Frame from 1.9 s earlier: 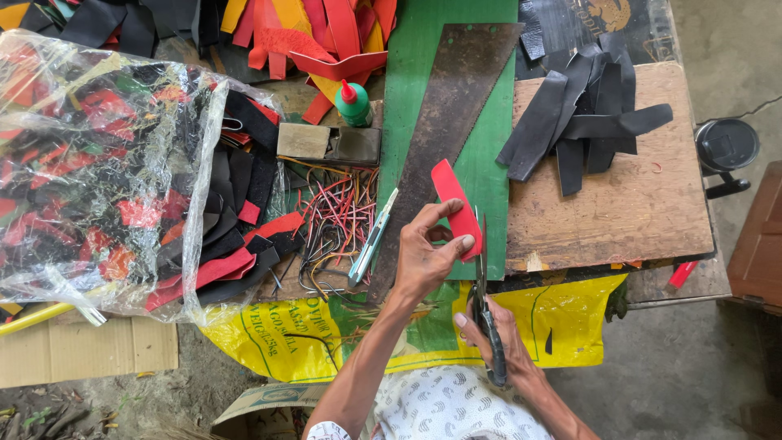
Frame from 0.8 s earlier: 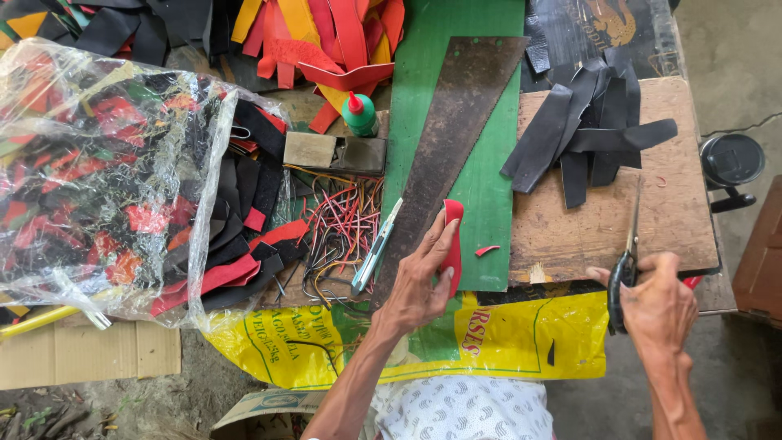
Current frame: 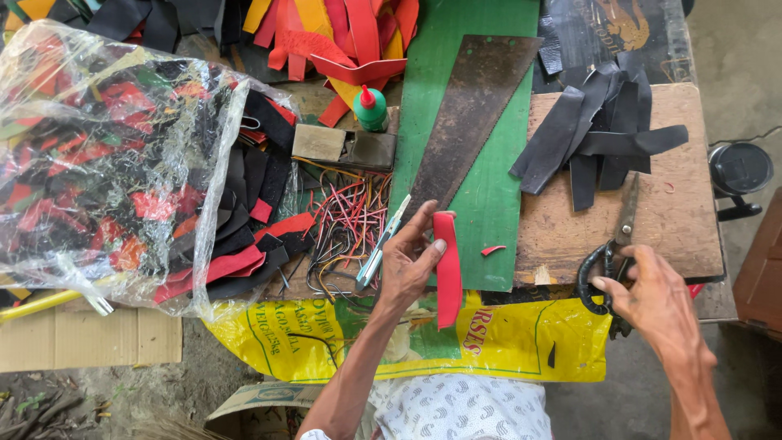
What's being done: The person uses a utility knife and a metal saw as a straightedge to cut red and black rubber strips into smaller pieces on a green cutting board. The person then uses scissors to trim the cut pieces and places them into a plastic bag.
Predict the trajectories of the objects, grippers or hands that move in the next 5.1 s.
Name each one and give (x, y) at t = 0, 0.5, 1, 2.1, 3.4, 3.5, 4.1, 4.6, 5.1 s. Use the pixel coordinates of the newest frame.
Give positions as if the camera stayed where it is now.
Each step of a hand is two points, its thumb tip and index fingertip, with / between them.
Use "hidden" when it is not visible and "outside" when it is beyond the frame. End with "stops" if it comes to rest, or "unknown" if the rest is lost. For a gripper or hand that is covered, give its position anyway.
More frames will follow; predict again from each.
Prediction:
black-handled scissors: (617, 249) (636, 248) stops
red rubber strip: (447, 269) (446, 241) (441, 245) hidden (324, 11) stops
red rubber strip: (262, 210) (262, 210) (262, 210) (262, 210) (246, 199) (290, 222) (489, 186) (489, 186) (479, 189)
light blue utility knife: (381, 246) (381, 246) (381, 246) (381, 246) (381, 246) (381, 246) (409, 225) (366, 285) (328, 271)
left hand: (444, 245)/(429, 200) (414, 230)/(396, 216) (391, 236)/(391, 228) (262, 57)/(255, 22) (233, 215)/(228, 188) (258, 222)/(259, 194) (407, 241)/(396, 209) (386, 286)/(368, 276) (352, 268)/(357, 264)
right hand: (600, 285)/(626, 257) (476, 257)/(474, 253) (490, 239)/(488, 238) (514, 269)/(510, 249) (462, 296)/(455, 272) (471, 290)/(465, 264) (513, 266)/(513, 243) (496, 215)/(498, 181) (480, 229)/(480, 180)

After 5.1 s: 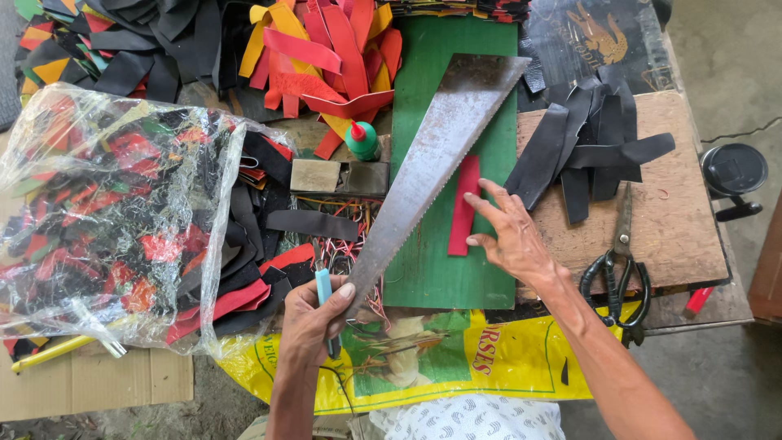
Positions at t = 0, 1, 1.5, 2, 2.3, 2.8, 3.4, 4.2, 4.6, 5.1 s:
red rubber strip: (464, 205) (439, 227) (428, 225) (425, 221) (425, 221) hidden hidden hidden (467, 229) (515, 200)
rusty metal saw blade: (430, 165) (424, 147) (431, 145) (461, 168) (454, 167) (450, 163) (457, 167) (445, 179) (438, 173) (439, 165)
light blue utility knife: (325, 293) (317, 288) (329, 283) (403, 336) (403, 330) (404, 328) (404, 324) (380, 332) (361, 323) (351, 316)
left hand: (347, 289)/(352, 285) (334, 281)/(348, 276) (348, 278)/(361, 278) (424, 325)/(425, 321) (424, 320)/(426, 320) (425, 318)/(430, 324) (427, 313)/(430, 322) (402, 320)/(410, 321) (384, 309)/(391, 311) (366, 302)/(380, 317)
right hand: (470, 243)/(466, 196) (433, 245)/(427, 219) (431, 279)/(434, 226) (445, 237)/(450, 200) (438, 229)/(439, 192) (439, 225)/(437, 189) (442, 224)/(440, 188) (481, 208)/(484, 184) (472, 251)/(479, 211) (527, 207)/(523, 184)

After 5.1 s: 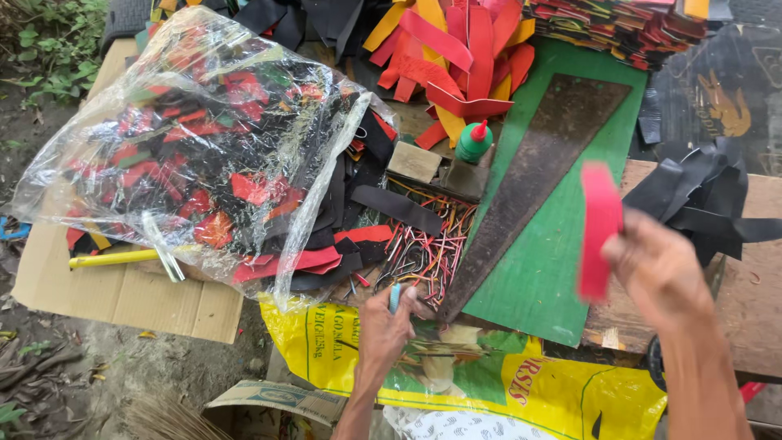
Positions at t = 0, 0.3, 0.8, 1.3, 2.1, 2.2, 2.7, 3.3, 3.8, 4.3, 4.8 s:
red rubber strip: (599, 232) (462, 81) stops
black rubber strip: (396, 208) (394, 210) (511, 222) (518, 247) (484, 232) (484, 232) hidden hidden hidden hidden hidden
rusty metal saw blade: (533, 177) (525, 172) (525, 173) (524, 160) (532, 185) (530, 183) (524, 178) (523, 179) (522, 181) (521, 181) (526, 170)
light blue utility knife: (396, 298) (394, 313) (411, 323) (391, 282) (426, 338) (424, 336) (424, 336) (424, 334) (424, 335) (425, 335) (406, 328)
left hand: (414, 289)/(419, 306) (416, 305)/(420, 311) (440, 318)/(436, 320) (428, 279)/(420, 282) (450, 333)/(452, 330) (449, 329)/(452, 333) (453, 327)/(454, 341) (454, 325)/(454, 340) (453, 326)/(454, 340) (453, 327)/(454, 340) (420, 325)/(417, 307)
right hand: (609, 242)/(606, 220) (436, 228)/(436, 207) (523, 249)/(538, 231) (507, 302)/(526, 256) (493, 254)/(504, 217) (491, 250)/(501, 211) (491, 243)/(499, 207) (493, 240)/(497, 203) (481, 260)/(495, 204) (478, 261)/(497, 203) (482, 257)/(495, 210)

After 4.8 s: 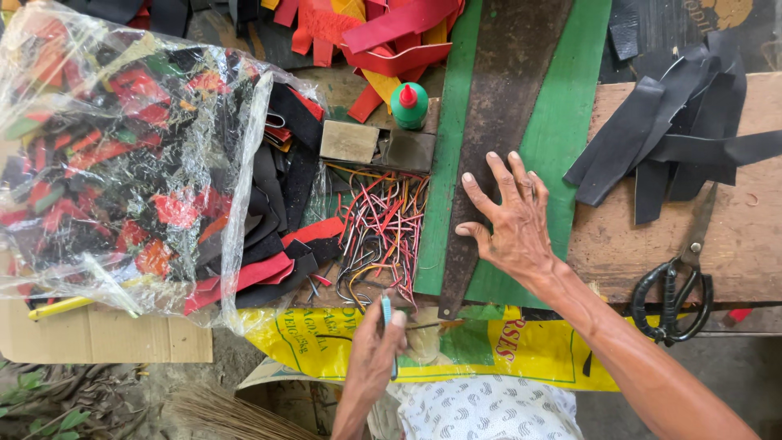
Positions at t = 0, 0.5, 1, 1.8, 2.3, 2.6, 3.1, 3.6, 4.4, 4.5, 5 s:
light blue utility knife: (387, 320) (391, 246) (393, 227) (402, 227) (368, 186) (403, 191) (392, 226) (440, 234) (447, 209) stops
left hand: (401, 316)/(397, 294) (392, 226)/(406, 217) (395, 190)/(406, 210) (401, 192)/(411, 205) (374, 177)/(384, 194) (400, 194)/(395, 188) (394, 196)/(405, 204) (439, 240)/(441, 227) (448, 214)/(451, 205) stops
right hand: (458, 230)/(463, 176) (458, 239)/(462, 174) (458, 238)/(462, 174) (457, 238)/(461, 175) (456, 239)/(460, 176) (454, 238)/(458, 175) (453, 241)/(456, 178) (460, 236)/(458, 195) (463, 243)/(460, 188) (466, 244)/(462, 184) (471, 245)/(463, 185)

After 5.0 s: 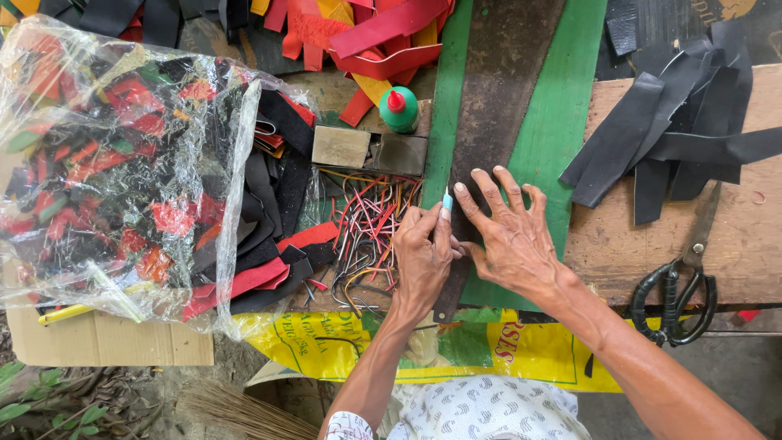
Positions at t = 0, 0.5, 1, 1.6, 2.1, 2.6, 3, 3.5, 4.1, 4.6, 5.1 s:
light blue utility knife: (446, 207) (448, 214) (445, 243) (442, 284) (441, 235) (450, 217) (451, 214) (450, 226) (443, 297) (445, 224) (449, 221)
left hand: (448, 213)/(452, 203) (448, 222)/(449, 212) (445, 249)/(448, 240) (441, 295)/(443, 282) (440, 248)/(445, 236) (449, 225)/(448, 212) (450, 224)/(449, 211) (448, 235)/(449, 221) (443, 305)/(443, 286) (443, 233)/(444, 219) (447, 227)/(448, 216)

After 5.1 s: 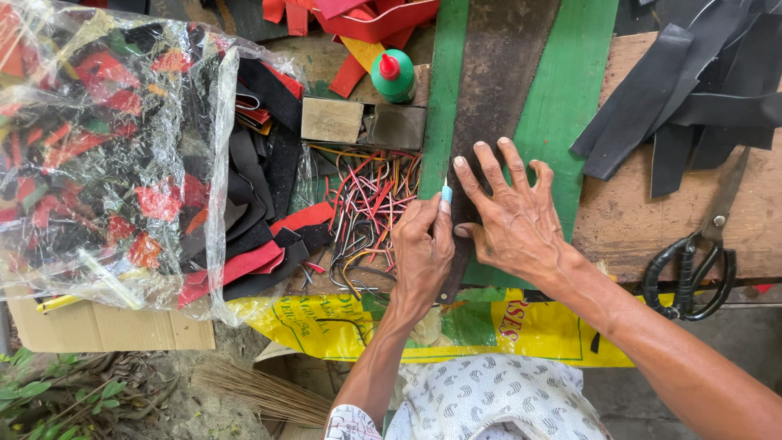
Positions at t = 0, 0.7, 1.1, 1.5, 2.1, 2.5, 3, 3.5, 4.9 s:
black rubber strip: hidden hidden hidden hidden hidden hidden hidden (458, 182) (473, 240)
rusty metal saw blade: (491, 95) (491, 95) (491, 95) (491, 95) (491, 95) (491, 95) (491, 95) (444, 109) (485, 71)
light blue utility knife: (446, 197) (442, 242) (437, 280) (439, 219) (446, 200) (444, 209) (435, 274) (339, 273) (431, 244)
left hand: (444, 204)/(445, 191) (441, 254)/(444, 237) (435, 293)/(437, 274) (438, 226)/(439, 212) (444, 207)/(445, 194) (443, 216)/(446, 202) (432, 290)/(434, 273) (360, 278)/(347, 258) (467, 240)/(438, 207)
right hand: (467, 231)/(461, 163) (465, 229)/(461, 162) (461, 228)/(458, 166) (464, 228)/(457, 177) (467, 228)/(458, 176) (467, 226)/(457, 174) (459, 226)/(455, 176) (488, 164)/(497, 123) (481, 238)/(484, 211)

